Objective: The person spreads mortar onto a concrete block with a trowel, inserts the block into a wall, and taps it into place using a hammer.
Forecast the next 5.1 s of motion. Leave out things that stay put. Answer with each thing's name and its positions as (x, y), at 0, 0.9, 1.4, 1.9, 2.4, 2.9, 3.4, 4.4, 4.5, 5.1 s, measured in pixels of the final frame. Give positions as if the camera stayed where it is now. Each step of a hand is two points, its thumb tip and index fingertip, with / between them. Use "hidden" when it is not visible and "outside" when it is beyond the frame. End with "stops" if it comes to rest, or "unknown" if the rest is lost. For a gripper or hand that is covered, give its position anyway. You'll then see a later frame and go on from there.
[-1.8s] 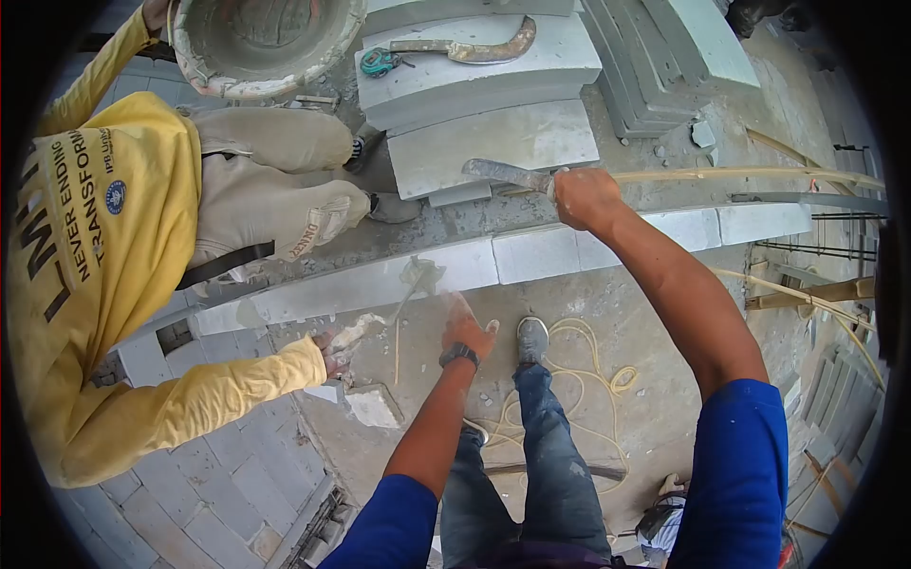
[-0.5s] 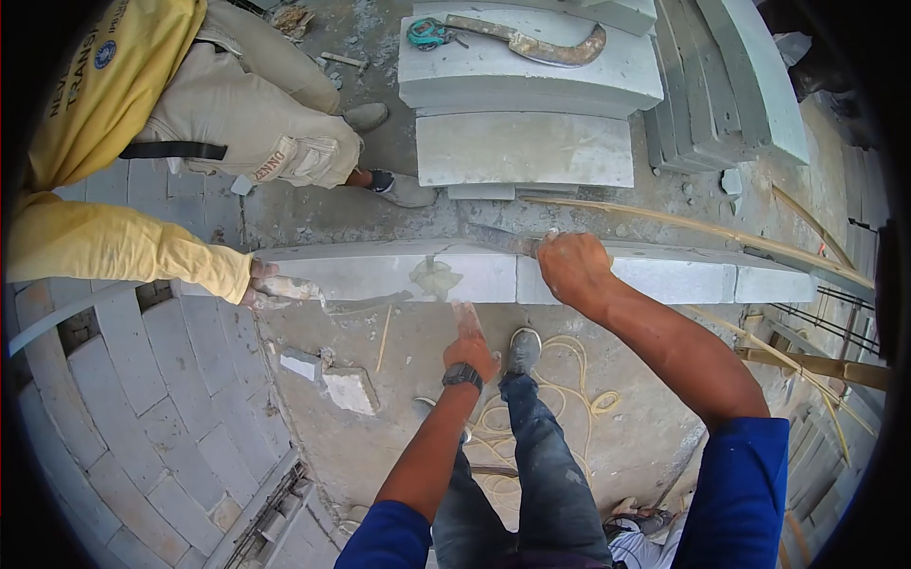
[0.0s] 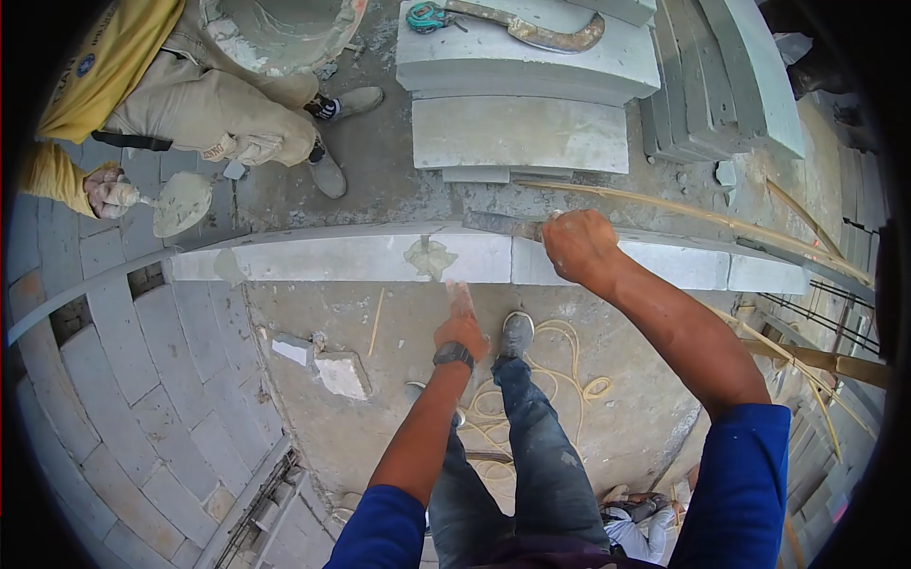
long-bladed machete: (508, 226) (515, 191) (501, 274) (543, 339) (574, 330) (572, 331) (563, 332) (489, 375) (476, 360) (448, 357)
small cut concrete block with mortar: (473, 257) (473, 257) (473, 257) (473, 257) (481, 255) (483, 252) (478, 262) (366, 498) (372, 517) (374, 537)
left hand: (486, 341)/(458, 286) (479, 336)/(456, 285) (459, 335)/(442, 286) (465, 306)/(464, 265) (476, 275)/(487, 230) (475, 269)/(489, 225) (472, 295)/(488, 241) (394, 524)/(343, 512) (399, 541)/(353, 536) (413, 550)/(375, 547)
right hand: (565, 247)/(563, 249) (578, 285)/(591, 253) (515, 359)/(531, 353) (543, 416)/(556, 414) (576, 405)/(589, 402) (565, 417)/(588, 409) (552, 425)/(558, 402) (485, 433)/(490, 442) (469, 411)/(474, 422) (451, 392)/(456, 399)

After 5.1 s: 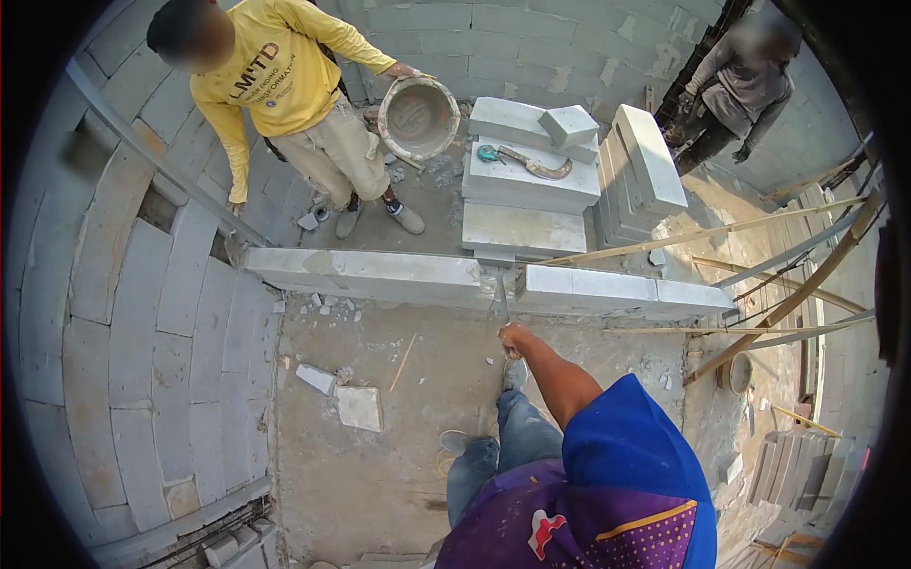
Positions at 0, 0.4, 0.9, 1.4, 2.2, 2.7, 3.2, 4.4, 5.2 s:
long-bladed machete: (501, 303) (537, 135) (494, 318) (410, 407) (527, 428) (546, 301) (594, 433) (558, 393) (550, 371)
small cut concrete block with mortar: (400, 516) (392, 543) hidden hidden (316, 494) (442, 356) (518, 279) (510, 272) (510, 274)
left hand: (445, 526)/(397, 533) (423, 541)/(375, 537) (405, 508)/(358, 499) (368, 533)/(331, 528) (332, 514)/(295, 491) (443, 385)/(418, 341) (515, 297)/(516, 260) (509, 280)/(517, 257) (509, 283)/(516, 259)
right hand: (500, 331)/(501, 340) (534, 173)/(534, 184) (488, 360)/(501, 367) (429, 430)/(438, 424) (517, 459)/(522, 469) (549, 341)/(550, 348) (578, 469)/(581, 475) (544, 418)/(549, 430) (541, 396)/(545, 405)

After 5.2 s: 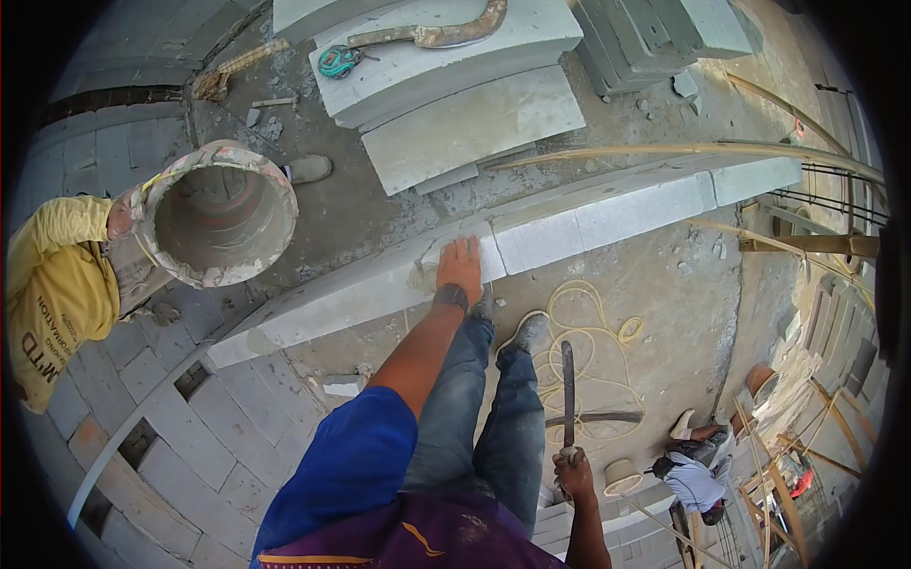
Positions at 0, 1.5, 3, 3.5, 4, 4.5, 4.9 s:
long-bladed machete: (569, 398) (489, 304) (492, 301) (500, 302) (521, 331) (515, 322) (504, 355)
left hand: (476, 283)/(472, 236) (453, 325)/(438, 292) (445, 332)/(445, 324) (447, 330)/(442, 302) (454, 337)/(439, 300) (455, 335)/(436, 292) (450, 334)/(437, 287)
right hand: (557, 457)/(565, 457) (516, 362)/(525, 351) (509, 366)/(518, 356) (509, 367)/(517, 361) (518, 398)/(524, 395) (509, 392)/(517, 388) (481, 385)/(481, 390)

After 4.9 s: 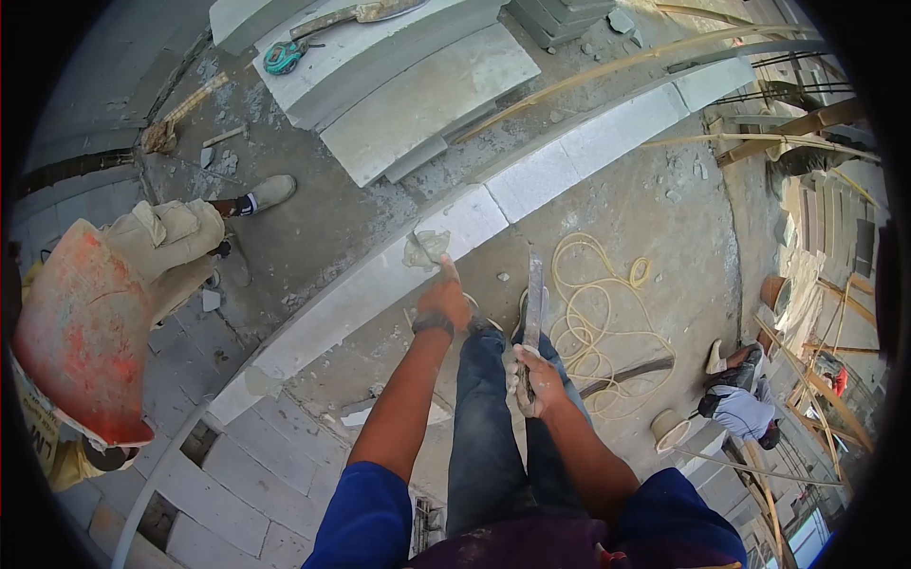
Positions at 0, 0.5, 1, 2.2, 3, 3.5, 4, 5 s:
long-bladed machete: (534, 306) (478, 282) (500, 263) (543, 263) (515, 266) (509, 263) (515, 259) (485, 261)
left hand: (466, 304)/(438, 254) (469, 305)/(442, 252) (468, 308)/(442, 253) (466, 310)/(438, 255) (464, 312)/(443, 272) (459, 306)/(432, 278) (441, 270)/(414, 228) (442, 269)/(411, 230)
right hand: (518, 348)/(519, 354) (496, 246)/(492, 258) (520, 229)/(516, 239) (509, 299)/(510, 306) (548, 331)/(558, 327) (549, 325)/(554, 316) (550, 326)/(558, 316) (529, 325)/(534, 315)

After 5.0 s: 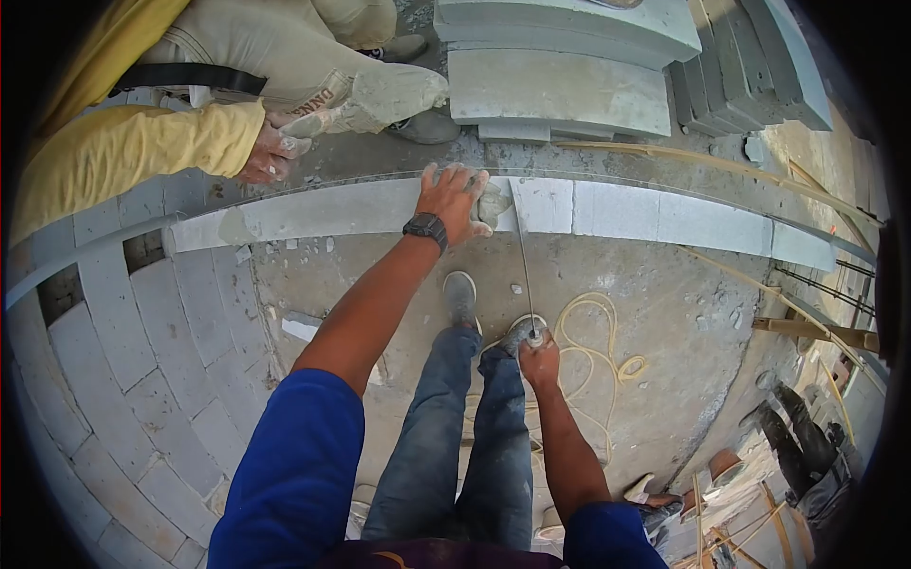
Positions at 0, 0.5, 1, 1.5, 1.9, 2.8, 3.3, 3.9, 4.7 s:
long-bladed machete: (522, 256) (518, 253) (549, 265) (547, 272) (545, 268) (535, 287) (579, 280) (559, 266) (649, 328)
left hand: (485, 230)/(484, 173) (487, 230)/(484, 173) (487, 230)/(484, 172) (488, 231)/(483, 171) (485, 234)/(483, 171) (490, 231)/(487, 172) (444, 329)/(442, 279) (518, 289)/(509, 228) (471, 428)/(434, 383)
right hand: (523, 342)/(534, 336) (522, 344)/(532, 340) (524, 352)/(536, 349) (530, 370)/(539, 369) (530, 360)/(540, 360) (526, 381)/(537, 379) (557, 360)/(566, 366) (559, 350)/(567, 348) (626, 414)/(633, 414)

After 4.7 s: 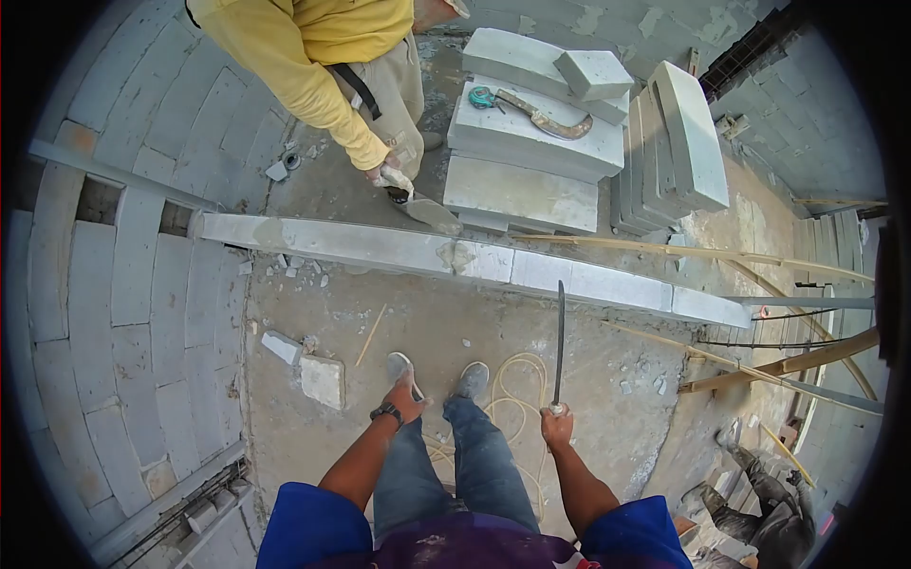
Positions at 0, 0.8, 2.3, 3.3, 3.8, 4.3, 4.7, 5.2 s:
long-bladed machete: (559, 346) (388, 418) (239, 525) outside outside outside hidden hidden
left hand: (428, 402)/(405, 365) (312, 532)/(305, 521) outside outside outside outside outside outside
right hand: (545, 410)/(551, 411) (380, 493)/(393, 493) (234, 543)/(228, 530) outside outside outside outside outside

